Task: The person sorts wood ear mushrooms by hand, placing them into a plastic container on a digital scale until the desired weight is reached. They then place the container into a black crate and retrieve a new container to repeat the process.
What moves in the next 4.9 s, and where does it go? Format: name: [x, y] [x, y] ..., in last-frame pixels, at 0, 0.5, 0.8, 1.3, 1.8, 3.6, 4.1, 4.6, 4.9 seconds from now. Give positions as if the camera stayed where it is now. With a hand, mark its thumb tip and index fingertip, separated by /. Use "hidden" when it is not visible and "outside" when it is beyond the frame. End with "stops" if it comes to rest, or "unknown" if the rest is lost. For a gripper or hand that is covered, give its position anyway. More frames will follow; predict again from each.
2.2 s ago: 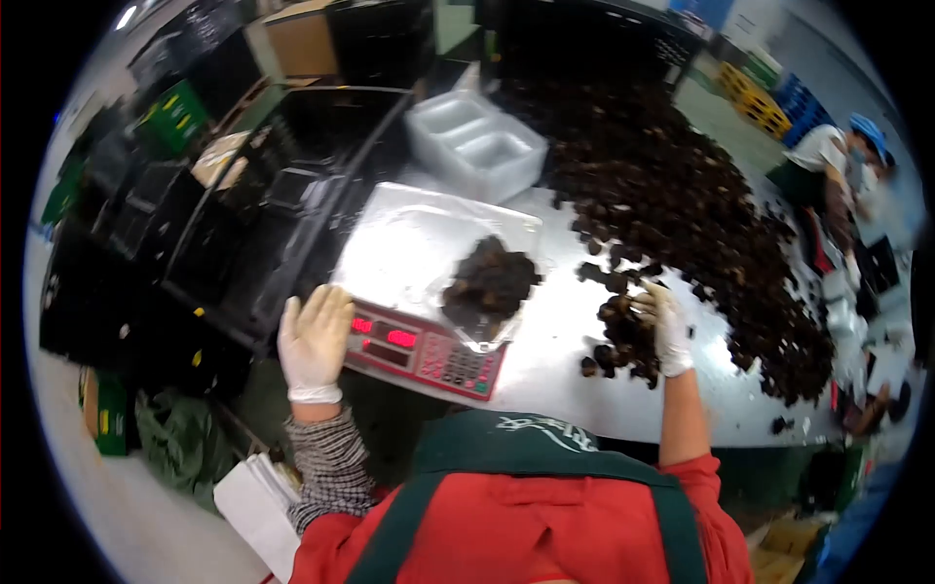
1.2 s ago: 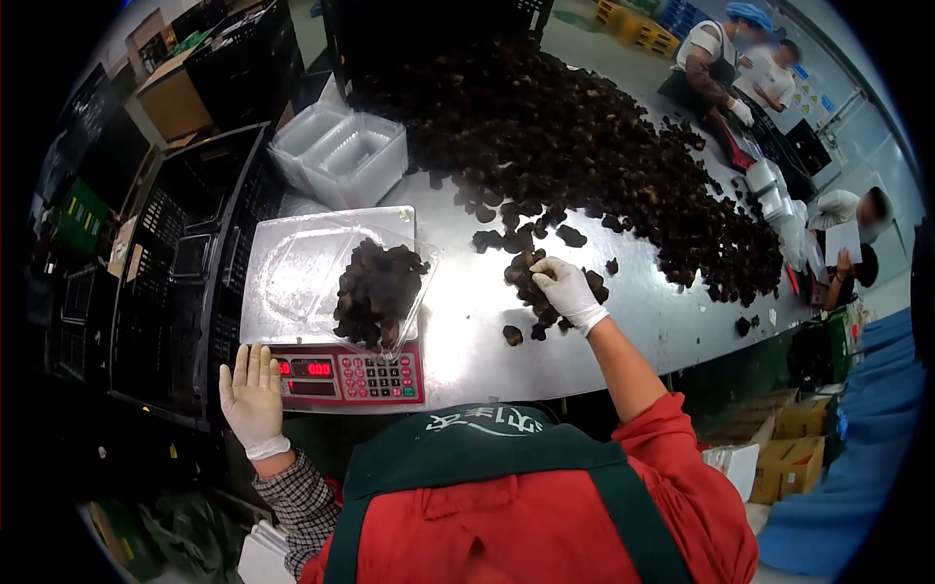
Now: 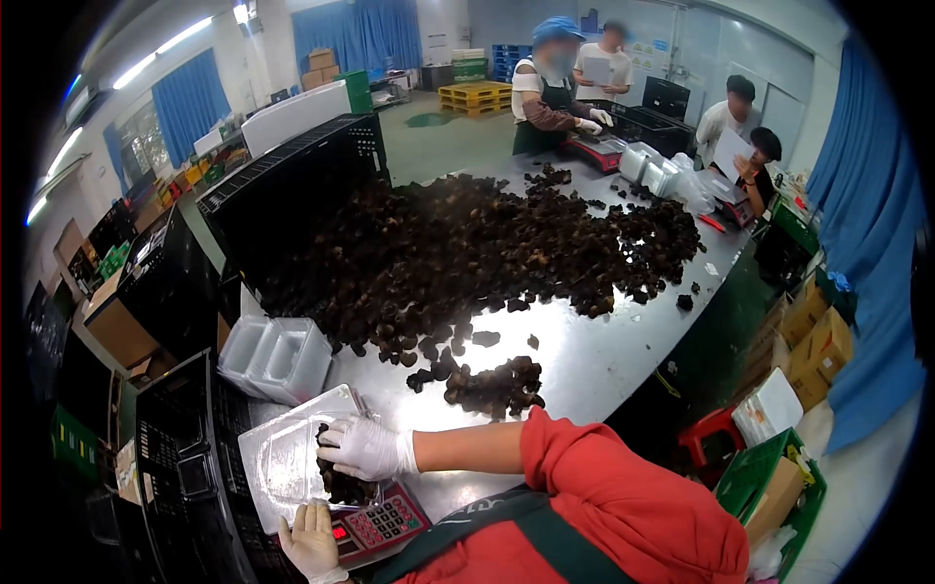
clear plastic clamshell container: [321, 460] [324, 454] [343, 455] [341, 463] [341, 463] hidden hidden hidden hidden
portion of wood ear mushrooms: [345, 476] [345, 476] [345, 476] [337, 457] [337, 460] hidden hidden hidden hidden
left hand: [273, 517]/[304, 500] [240, 489]/[267, 474] [369, 499]/[349, 486] [332, 513]/[312, 493] [331, 507]/[329, 508] unknown
right hand: [341, 468]/[324, 453] [345, 408]/[344, 387] [351, 395]/[350, 395] [376, 439]/[373, 439] [381, 446]/[373, 443] unknown

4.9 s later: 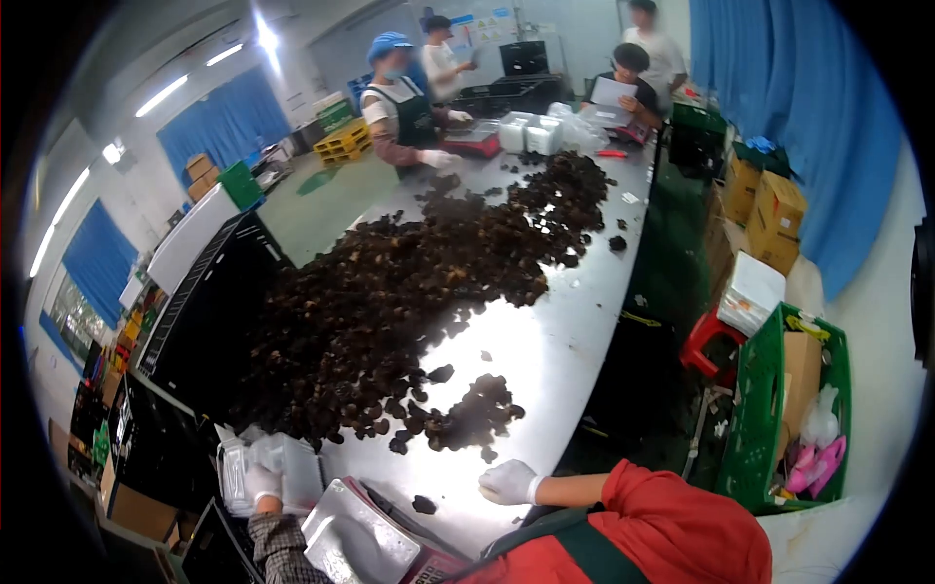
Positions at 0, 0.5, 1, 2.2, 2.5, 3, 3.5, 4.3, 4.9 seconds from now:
clear plastic clamshell container: [280, 464] [335, 554] [346, 554] stops
left hand: [277, 471]/[264, 473] [374, 571]/[359, 570] [485, 488]/[445, 474] [438, 402]/[401, 390] [395, 381]/[367, 375] [391, 411]/[366, 407] [411, 420]/[399, 418] [381, 399]/[360, 393] [423, 430]/[398, 429]
right hand: [482, 488]/[493, 487] [487, 492]/[493, 488] [536, 433]/[532, 431] [430, 383]/[420, 379] [388, 367]/[377, 354] [411, 360]/[397, 352] [422, 351]/[413, 350] [579, 278]/[574, 276] [419, 379]/[417, 376]

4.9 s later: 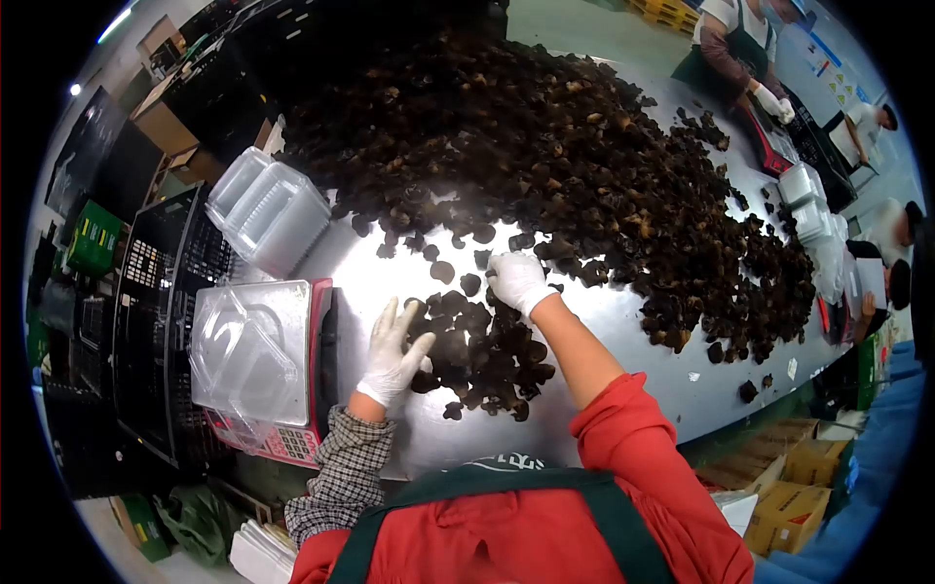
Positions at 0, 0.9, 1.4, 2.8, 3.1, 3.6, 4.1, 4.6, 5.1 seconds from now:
portion of wood ear mushrooms: [482, 353] [482, 353] [482, 353] [482, 353] [482, 353] [482, 353] [482, 353] [490, 361] [495, 369]
single wood ear mushroom: hidden hidden hidden [613, 358] [614, 355] [562, 356] hidden hidden hidden
left hand: [431, 339]/[413, 306] [426, 391]/[396, 352] [427, 387]/[398, 352] [423, 382]/[399, 353] [424, 382]/[399, 352] [428, 383]/[400, 352] [443, 382]/[402, 339] [467, 355]/[447, 306] [476, 353]/[468, 306]
right hand: [493, 274]/[495, 267] [588, 333]/[592, 312] [562, 304]/[566, 301] [618, 360]/[614, 358] [619, 354]/[615, 358] [579, 353]/[575, 346] [537, 333]/[524, 316] [517, 315]/[491, 297] [516, 315]/[497, 303]

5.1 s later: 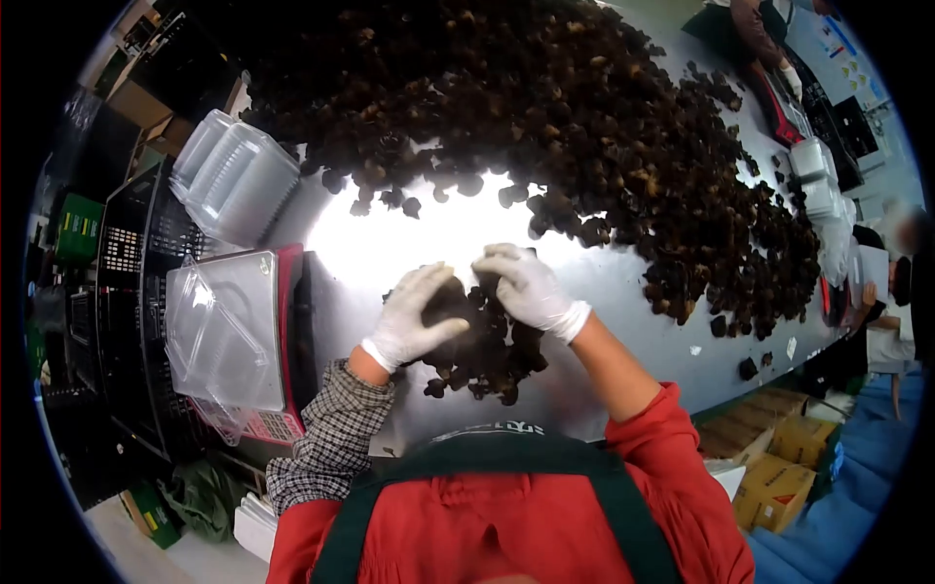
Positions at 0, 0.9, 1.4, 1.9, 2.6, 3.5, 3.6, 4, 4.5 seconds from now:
portion of wood ear mushrooms: [482, 343] [477, 336] [473, 290] [302, 280] [223, 364] stops
left hand: [460, 328]/[450, 273] [466, 413]/[454, 329] [471, 326]/[472, 283] [288, 345]/[283, 284] [225, 403]/[177, 359] [145, 419]/[137, 408] [145, 419]/[137, 408] [154, 419]/[149, 407] [143, 413]/[140, 403]
right hand: [506, 282]/[484, 267] [498, 398]/[492, 328] [489, 329]/[480, 278] [312, 345]/[285, 274] [223, 393]/[190, 341] [244, 404]/[231, 379] [229, 434]/[208, 413] [214, 421]/[211, 412] [318, 318]/[324, 298]

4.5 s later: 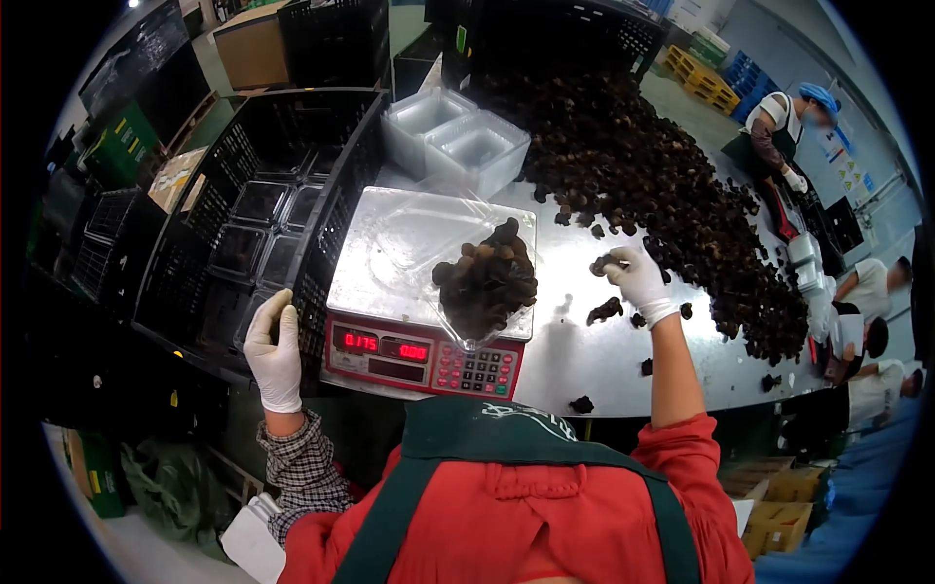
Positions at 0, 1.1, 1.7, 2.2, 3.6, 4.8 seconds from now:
single wood ear mushroom: [505, 231] [518, 235] [634, 325] hidden hidden hidden
left hand: [289, 307]/[287, 293] [315, 293]/[317, 278] [321, 292]/[321, 277] [332, 283]/[339, 267] [361, 288]/[367, 276] [309, 275]/[326, 260]
right hand: [605, 260]/[603, 251] [528, 226]/[524, 223] [652, 315]/[647, 315] [739, 410]/[735, 415] [639, 314]/[644, 315] [644, 313]/[643, 311]

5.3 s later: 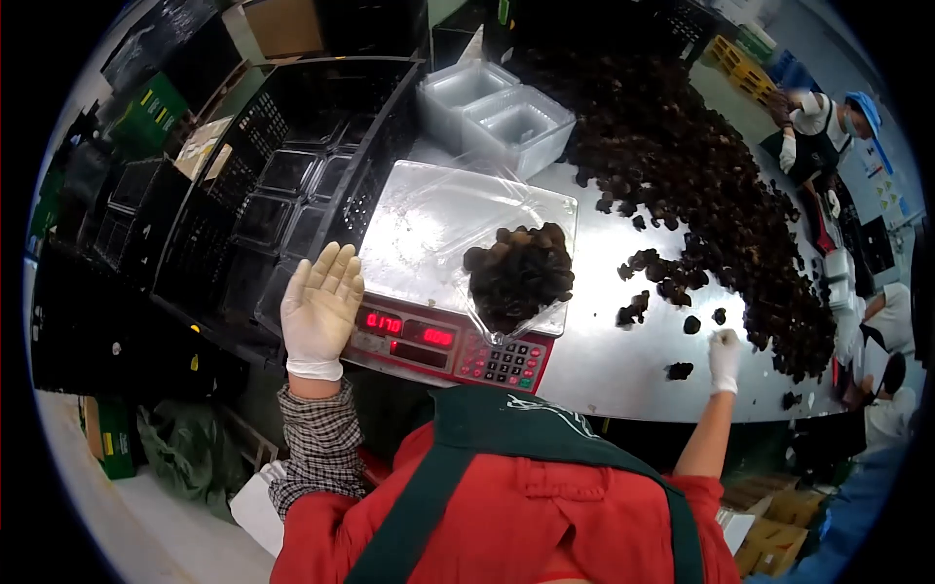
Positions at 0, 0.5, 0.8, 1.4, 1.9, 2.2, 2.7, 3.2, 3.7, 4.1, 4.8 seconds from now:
clear plastic clamshell container: [497, 260] [488, 250] [527, 282] [510, 268] [512, 268] [524, 239] [220, 200] [258, 222] hidden hidden hidden
clear plastic clamshell container: hidden hidden hidden hidden hidden hidden hidden hidden [536, 132] [541, 109] [590, 257]
portion of wood ear mushrooms: [519, 276] [519, 276] [526, 273] [506, 257] [511, 269] [516, 243] [229, 201] hidden hidden hidden hidden
left hand: [305, 265]/[338, 246] [375, 211]/[418, 223] [514, 363]/[516, 313] [450, 300]/[427, 265] [452, 313]/[446, 306] [419, 311]/[410, 276] [206, 201]/[190, 192] [246, 226]/[237, 224] [520, 149]/[511, 137] [535, 139]/[520, 118] [662, 358]/[679, 319]
right hand: [714, 336]/[714, 339] [673, 306]/[672, 293] [603, 246]/[591, 238] [566, 287]/[559, 291] [568, 308]/[565, 303] [582, 309]/[589, 299] [662, 326]/[662, 304] [676, 389]/[690, 381] [657, 379]/[689, 374] stops

